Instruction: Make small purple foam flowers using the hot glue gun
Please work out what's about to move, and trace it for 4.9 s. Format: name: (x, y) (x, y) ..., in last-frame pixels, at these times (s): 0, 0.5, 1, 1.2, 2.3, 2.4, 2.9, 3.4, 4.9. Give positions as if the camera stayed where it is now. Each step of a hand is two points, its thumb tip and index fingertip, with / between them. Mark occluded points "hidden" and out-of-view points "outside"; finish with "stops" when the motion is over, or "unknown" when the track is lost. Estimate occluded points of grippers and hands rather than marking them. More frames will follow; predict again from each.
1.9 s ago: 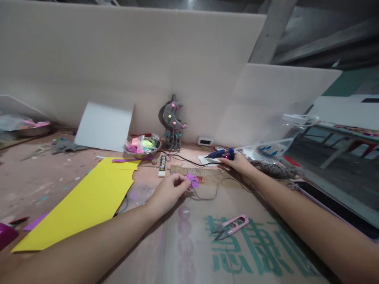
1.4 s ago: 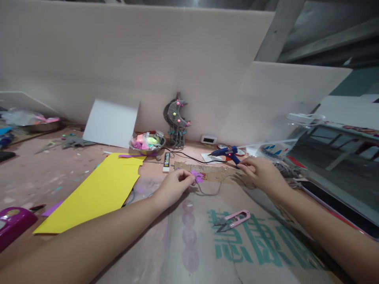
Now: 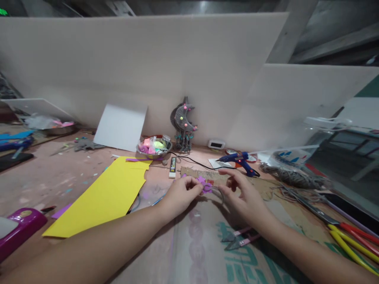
purple foam flower with gray yarn: (206, 187) (207, 186) (210, 195) (210, 195) (211, 188) (211, 190) (213, 205) (215, 200) (216, 199)
left hand: (205, 185)/(201, 191) (205, 185)/(201, 191) (208, 192)/(204, 198) (209, 193)/(205, 199) (210, 193)/(206, 198) (210, 195)/(209, 195) (206, 200)/(208, 203) (210, 194)/(207, 202) (213, 199)/(213, 202)
right hand: (221, 183)/(219, 173) (216, 190)/(214, 188) (218, 193)/(213, 192) (218, 193)/(212, 192) (215, 188)/(214, 192) (216, 188)/(216, 193) (215, 199)/(220, 207) (221, 195)/(222, 203) (220, 196)/(220, 203)

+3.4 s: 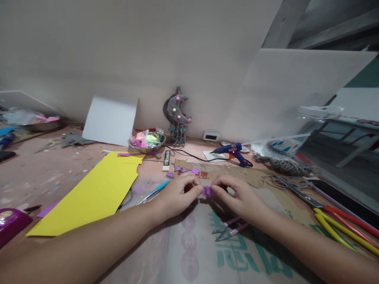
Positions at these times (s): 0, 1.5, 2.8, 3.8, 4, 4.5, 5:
right hand: (213, 186)/(214, 194) (212, 188)/(212, 194) (208, 188)/(206, 191) (223, 171)/(219, 179) (217, 177)/(219, 186) (215, 180)/(217, 187) (214, 179)/(214, 188)

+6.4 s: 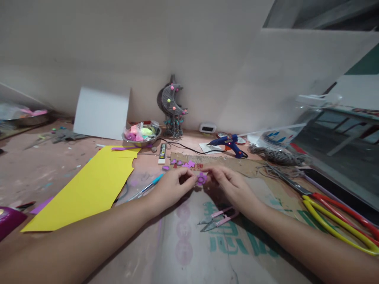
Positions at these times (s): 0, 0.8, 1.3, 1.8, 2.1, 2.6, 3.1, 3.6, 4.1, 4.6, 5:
pink thread snips: (219, 219) (220, 195) (212, 177) (209, 180) (209, 180) (209, 179) (209, 182) stops
right hand: (212, 168)/(206, 175) (228, 200)/(213, 193) (216, 184)/(209, 174) (213, 186)/(206, 175) (212, 186)/(206, 176) (215, 184)/(206, 176) (212, 188)/(205, 179) (212, 188)/(204, 178) (214, 186)/(204, 178) (213, 187)/(205, 180) (214, 187)/(205, 181)

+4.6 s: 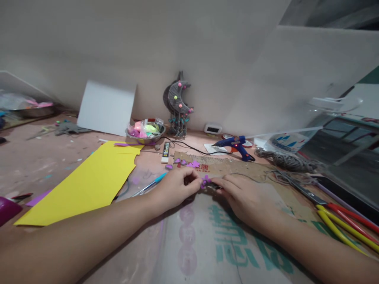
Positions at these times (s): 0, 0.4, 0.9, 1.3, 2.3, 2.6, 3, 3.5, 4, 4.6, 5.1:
pink thread snips: (216, 185) (216, 186) (216, 185) (215, 186) (216, 185) (218, 183) (221, 180) (218, 181) (218, 182) (216, 207) (215, 206)
left hand: (201, 182)/(200, 187) (202, 181)/(200, 187) (203, 180)/(200, 186) (202, 182)/(200, 188) (204, 180)/(200, 186) (202, 180)/(200, 186) (203, 178)/(200, 184) (203, 179)/(200, 185) (204, 179)/(200, 186) (201, 173)/(200, 181) (204, 175)/(203, 180)
right hand: (220, 190)/(211, 182) (221, 190)/(211, 183) (223, 189)/(212, 181) (221, 190)/(212, 183) (221, 190)/(212, 182) (224, 188)/(215, 181) (227, 184)/(218, 178) (224, 186)/(215, 179) (222, 188)/(213, 180) (224, 210)/(210, 194) (214, 175)/(209, 178)

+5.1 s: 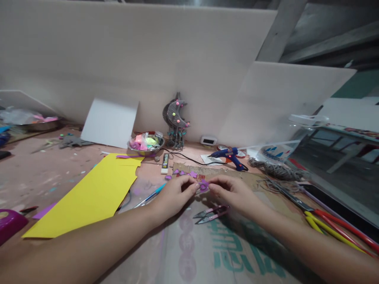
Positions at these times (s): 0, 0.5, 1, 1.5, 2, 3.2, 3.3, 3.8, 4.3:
purple foam flower with gray yarn: (203, 186) (201, 189) (201, 183) (199, 182) (199, 181) (201, 185) (202, 185) (199, 181) (197, 178)
pink thread snips: (212, 214) (212, 214) (212, 214) (212, 214) (205, 216) (216, 187) (216, 188) (234, 165) (215, 180)
left hand: (200, 185)/(200, 190) (199, 181)/(201, 181) (199, 181)/(197, 185) (196, 180)/(195, 189) (196, 180)/(195, 186) (197, 184)/(197, 189) (197, 185)/(197, 189) (195, 180)/(194, 186) (194, 177)/(194, 182)
right hand: (209, 185)/(205, 188) (203, 185)/(205, 191) (205, 182)/(198, 172) (213, 178)/(208, 167) (213, 219)/(205, 214) (202, 188)/(204, 193) (202, 190)/(204, 195) (222, 167)/(227, 174) (219, 183)/(214, 178)

